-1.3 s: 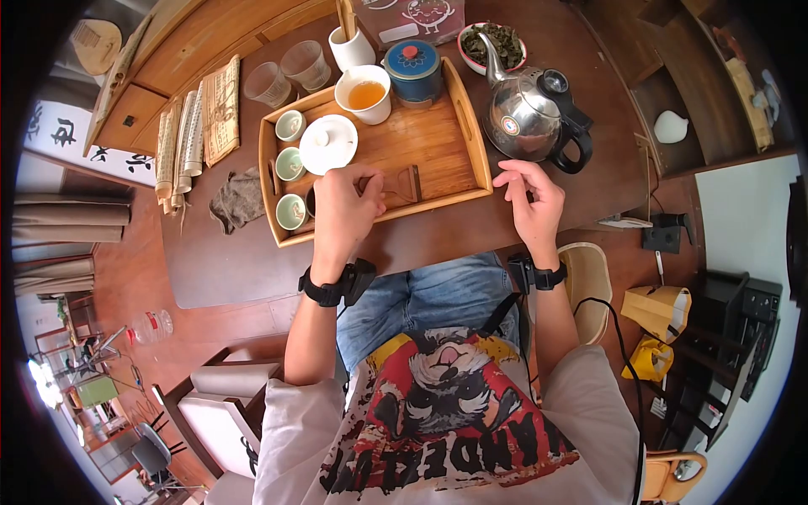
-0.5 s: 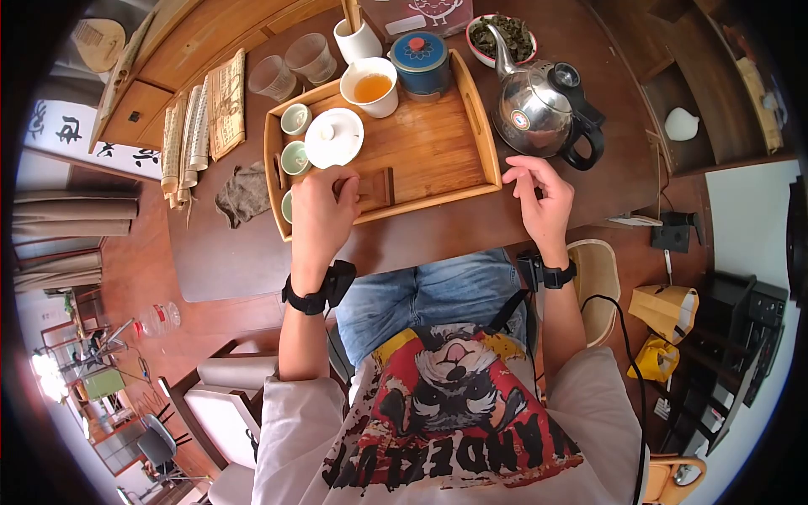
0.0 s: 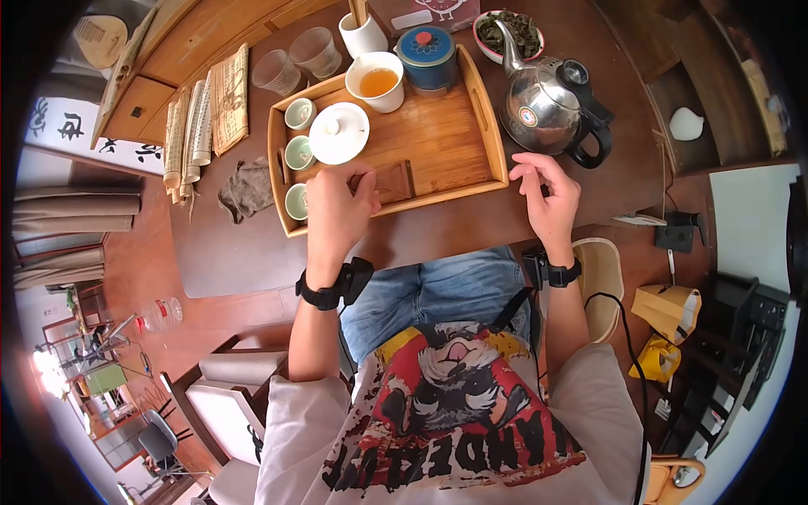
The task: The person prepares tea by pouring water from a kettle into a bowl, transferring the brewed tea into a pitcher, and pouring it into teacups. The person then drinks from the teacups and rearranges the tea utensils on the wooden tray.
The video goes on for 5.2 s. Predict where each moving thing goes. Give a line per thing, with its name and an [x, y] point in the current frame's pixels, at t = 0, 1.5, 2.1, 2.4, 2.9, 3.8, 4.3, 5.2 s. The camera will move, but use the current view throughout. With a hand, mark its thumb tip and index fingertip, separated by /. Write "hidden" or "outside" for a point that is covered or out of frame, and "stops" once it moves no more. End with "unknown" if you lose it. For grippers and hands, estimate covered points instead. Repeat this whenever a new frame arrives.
small wooden tea brush: [389, 182] [464, 164] [465, 162] [478, 119] outside outside [285, 59] [233, 203]
left hand: [370, 174]/[373, 176] [446, 158]/[447, 162] [448, 156]/[451, 162] [454, 114]/[460, 127] outside outside [273, 89]/[270, 71] [223, 206]/[224, 203]

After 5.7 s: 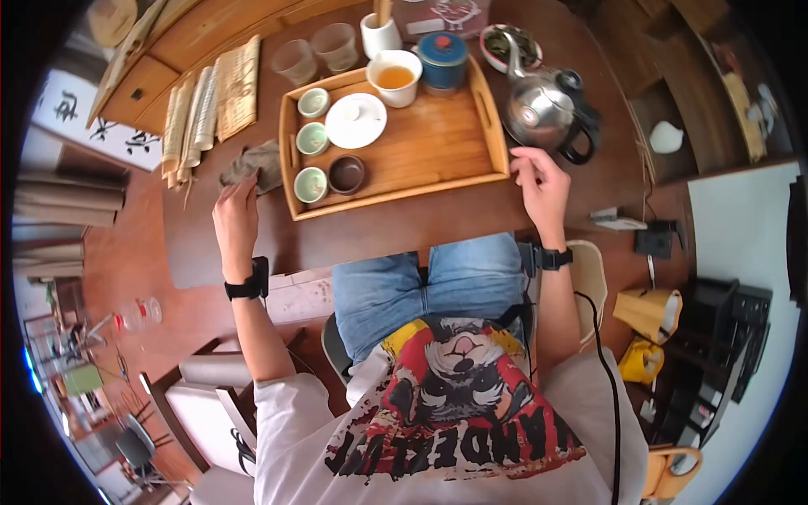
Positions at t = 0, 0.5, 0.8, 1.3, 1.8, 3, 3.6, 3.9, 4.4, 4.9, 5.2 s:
small wooden tea brush: [261, 178] [287, 168] [432, 158] [438, 156] [476, 94] [377, 20] stops
left hand: [247, 185]/[248, 174] [280, 185]/[275, 171] [428, 177]/[431, 160] [420, 162]/[420, 153] [376, 126]/[355, 89] [331, 151]/[326, 128] [242, 197]/[245, 186] [254, 199]/[254, 183] [323, 160]/[308, 138] [377, 140]/[336, 93] [391, 145]/[351, 101]
right hand: [521, 158]/[514, 151] [523, 159]/[515, 150] [522, 159]/[516, 150] [505, 144]/[516, 117] [412, 73]/[419, 63] [359, 29]/[362, 25] [271, 200]/[271, 188] [276, 203]/[276, 198] [338, 166]/[335, 158] [397, 143]/[391, 119] [408, 141]/[399, 118]

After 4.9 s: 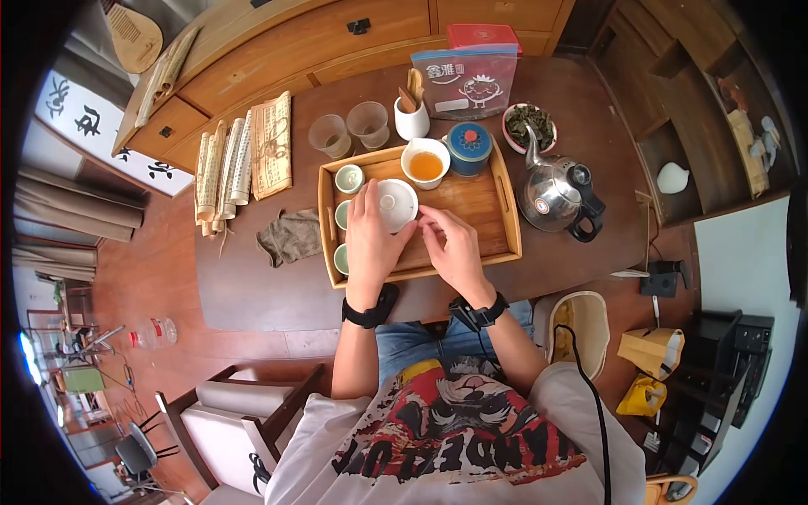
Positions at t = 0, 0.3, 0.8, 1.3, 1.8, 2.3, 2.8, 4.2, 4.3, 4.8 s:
white lidded tea bowl (gaiwan): [391, 205] [402, 213] [478, 210] [483, 202] stops
white tea pitcher: [425, 163] [425, 163] [425, 163] [425, 163] [425, 163] [425, 163] [389, 187] [341, 129] stops
left hand: [409, 224]/[374, 180] [421, 230]/[387, 189] [491, 232]/[469, 183] [495, 225]/[470, 174] [444, 191]/[398, 141] [439, 176]/[391, 131] [406, 194]/[349, 160] [363, 163]/[326, 146] [360, 158]/[327, 143] [357, 154]/[334, 139]
right hand: [426, 227]/[422, 206] [437, 228]/[429, 207] [503, 233]/[501, 211] [504, 232]/[508, 201] [494, 229]/[496, 221] [455, 240]/[453, 232] [402, 235]/[410, 191] [337, 154]/[348, 119] [341, 152]/[348, 116] [339, 147]/[354, 118]

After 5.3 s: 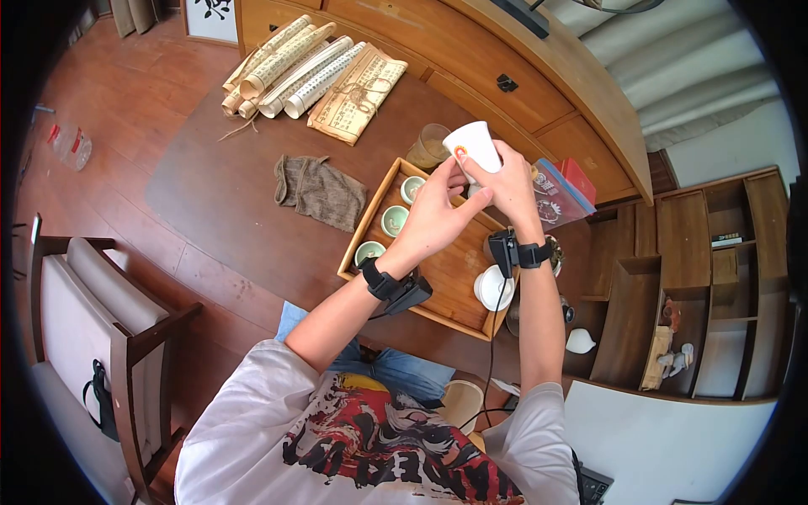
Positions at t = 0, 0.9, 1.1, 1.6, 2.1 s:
white tea pitcher: [473, 148] [469, 142] [480, 169] [483, 249] [471, 245]
left hand: [489, 193]/[464, 156] [485, 179]/[466, 149] [487, 212]/[459, 163] [489, 267]/[474, 231] [487, 264]/[465, 227]
right hand: [460, 158]/[480, 153] [456, 156]/[477, 148] [462, 185]/[486, 166] [465, 255]/[498, 242] [462, 256]/[496, 235]

